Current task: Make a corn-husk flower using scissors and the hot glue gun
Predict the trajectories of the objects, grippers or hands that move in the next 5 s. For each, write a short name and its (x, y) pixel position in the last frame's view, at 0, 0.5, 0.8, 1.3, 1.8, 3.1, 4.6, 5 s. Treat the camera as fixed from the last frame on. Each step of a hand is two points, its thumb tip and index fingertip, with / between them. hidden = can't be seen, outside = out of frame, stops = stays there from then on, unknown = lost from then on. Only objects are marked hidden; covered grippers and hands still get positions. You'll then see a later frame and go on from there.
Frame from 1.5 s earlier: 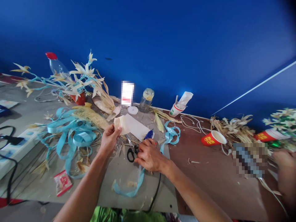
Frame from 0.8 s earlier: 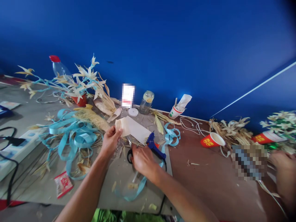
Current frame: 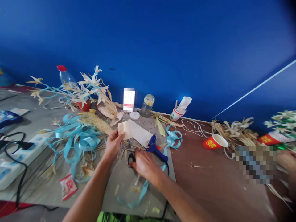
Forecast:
black-handled scissors: (132, 154) (143, 147) (148, 143) (139, 140) (139, 143) (138, 145) (134, 148) (134, 148)
wide pale corn-husk piece: (123, 130) (123, 129) (124, 130) (129, 132) (129, 134) (123, 130) stops
left hand: (125, 132)/(125, 133) (124, 132)/(123, 132) (125, 132)/(124, 133) (129, 134)/(129, 134) (131, 135)/(131, 134) (124, 131)/(124, 131) (126, 132)/(125, 133) (126, 133)/(126, 133)
right hand: (132, 162)/(136, 153) (143, 153)/(141, 148) (145, 153)/(143, 144) (136, 147)/(134, 142) (135, 150)/(133, 143) (133, 153)/(133, 147) (131, 157)/(130, 150) (130, 156)/(131, 151)

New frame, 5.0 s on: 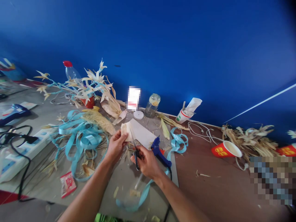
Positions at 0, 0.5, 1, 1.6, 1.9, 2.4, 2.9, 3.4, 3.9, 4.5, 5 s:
black-handled scissors: (136, 150) (135, 150) (135, 150) (134, 150) (135, 150) (138, 149) (139, 148) (144, 144) (147, 134) (139, 129) (140, 132)
wide pale corn-husk piece: (126, 131) (125, 132) (125, 131) (125, 131) (126, 132) (130, 135) (131, 135) (121, 130) (113, 125) stops
left hand: (128, 133)/(128, 134) (128, 133)/(127, 133) (128, 133)/(127, 132) (128, 133)/(127, 133) (128, 133)/(127, 134) (132, 136)/(132, 135) (132, 136)/(132, 135) (124, 131)/(123, 131) (122, 132)/(123, 131) (123, 134)/(127, 132) (121, 132)/(123, 132)
right hand: (131, 158)/(132, 153) (132, 157)/(131, 150) (135, 156)/(131, 150) (131, 158)/(131, 151) (132, 157)/(131, 150) (133, 154)/(133, 148) (134, 152)/(134, 148) (139, 148)/(141, 142) (146, 140)/(147, 134) (135, 136)/(136, 134) (130, 136)/(130, 137)

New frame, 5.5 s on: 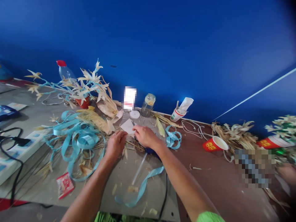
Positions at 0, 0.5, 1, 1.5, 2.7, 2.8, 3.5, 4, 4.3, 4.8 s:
black-handled scissors: (136, 128) (136, 128) (135, 128) (139, 133) (139, 133) (139, 133) (137, 131) (142, 128) (135, 139) (132, 142)
narrow corn-husk strip: (125, 135) (122, 133) (123, 132) (125, 130) (123, 129) (123, 130) (122, 128) (122, 128) (124, 129) (126, 131)
left hand: (126, 136)/(129, 135) (124, 130)/(122, 132) (124, 132)/(123, 134) (125, 131)/(126, 133) (125, 132)/(124, 133) (124, 132)/(123, 133) (125, 131)/(123, 133) (124, 132)/(123, 134) (125, 132)/(124, 135) (127, 132)/(126, 135)
right hand: (136, 132)/(133, 130) (137, 135)/(139, 132) (133, 131)/(133, 125) (130, 124)/(130, 128) (127, 134)/(127, 137) (129, 134)/(129, 136) (139, 135)/(139, 133) (140, 133)/(139, 125) (132, 145)/(130, 137) (131, 149)/(128, 142)

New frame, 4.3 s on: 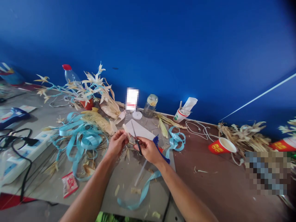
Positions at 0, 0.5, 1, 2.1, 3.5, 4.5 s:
black-handled scissors: (136, 140) (134, 143) (135, 143) (136, 142) (143, 137) (147, 134)
narrow corn-husk strip: (126, 130) (128, 132) (129, 132) (128, 132) (133, 136) (133, 137)
left hand: (127, 133)/(126, 135) (129, 133)/(128, 135) (129, 134)/(128, 136) (129, 134)/(127, 136) (133, 136)/(130, 132) (136, 140)/(133, 138)
right hand: (134, 145)/(132, 138) (133, 150)/(131, 143) (134, 151)/(131, 142) (136, 149)/(132, 143) (137, 144)/(140, 135) (142, 141)/(146, 134)

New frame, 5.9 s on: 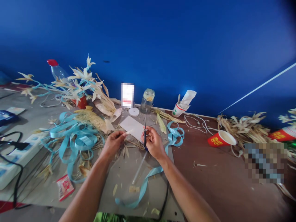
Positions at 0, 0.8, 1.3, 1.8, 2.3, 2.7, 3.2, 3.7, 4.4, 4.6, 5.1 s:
black-handled scissors: (145, 132) (146, 130) (132, 140) (130, 140) (131, 140) (131, 141) (131, 140) (133, 140) (131, 143) (130, 145) (133, 142)
narrow corn-husk strip: (128, 133) (136, 136) (128, 135) (128, 135) (129, 136) (129, 136) (129, 135) (127, 131) (118, 129) (115, 128) (120, 131)
left hand: (129, 135)/(127, 137) (135, 139)/(134, 141) (126, 134)/(125, 135) (128, 135)/(128, 135) (129, 135)/(128, 136) (129, 135)/(128, 136) (129, 135)/(128, 137) (126, 134)/(126, 135) (115, 129)/(114, 131) (113, 129)/(112, 130) (118, 130)/(117, 130)
right hand: (141, 138)/(143, 128) (140, 137)/(143, 127) (130, 147)/(129, 138) (130, 147)/(127, 138) (131, 147)/(128, 137) (129, 149)/(128, 138) (130, 148)/(128, 139) (132, 147)/(130, 139) (132, 151)/(130, 143) (132, 151)/(129, 144) (133, 151)/(132, 143)

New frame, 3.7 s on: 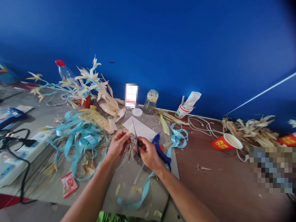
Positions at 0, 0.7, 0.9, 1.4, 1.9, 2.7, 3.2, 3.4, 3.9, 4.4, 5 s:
black-handled scissors: (137, 141) (135, 144) (134, 145) (137, 143) (135, 146) (135, 146) (137, 145) (139, 140) (136, 131) stops
narrow corn-husk strip: (130, 131) (121, 129) (119, 128) (123, 131) (124, 133) (125, 133) (125, 132) (124, 131) (125, 127) (129, 131) (144, 130)
left hand: (130, 134)/(129, 135) (119, 129)/(118, 131) (117, 129)/(115, 130) (122, 130)/(121, 130) (123, 130)/(121, 130) (125, 130)/(122, 131) (123, 130)/(121, 130) (122, 130)/(120, 129) (123, 130)/(122, 129) (129, 133)/(128, 134) (128, 143)/(129, 145)
right hand: (135, 147)/(133, 139) (135, 151)/(133, 143) (135, 152)/(133, 144) (136, 152)/(135, 143) (135, 154)/(133, 146) (135, 154)/(133, 147) (137, 150)/(135, 146) (140, 145)/(140, 139) (138, 136)/(139, 135) (132, 130)/(132, 131) (148, 127)/(147, 129)

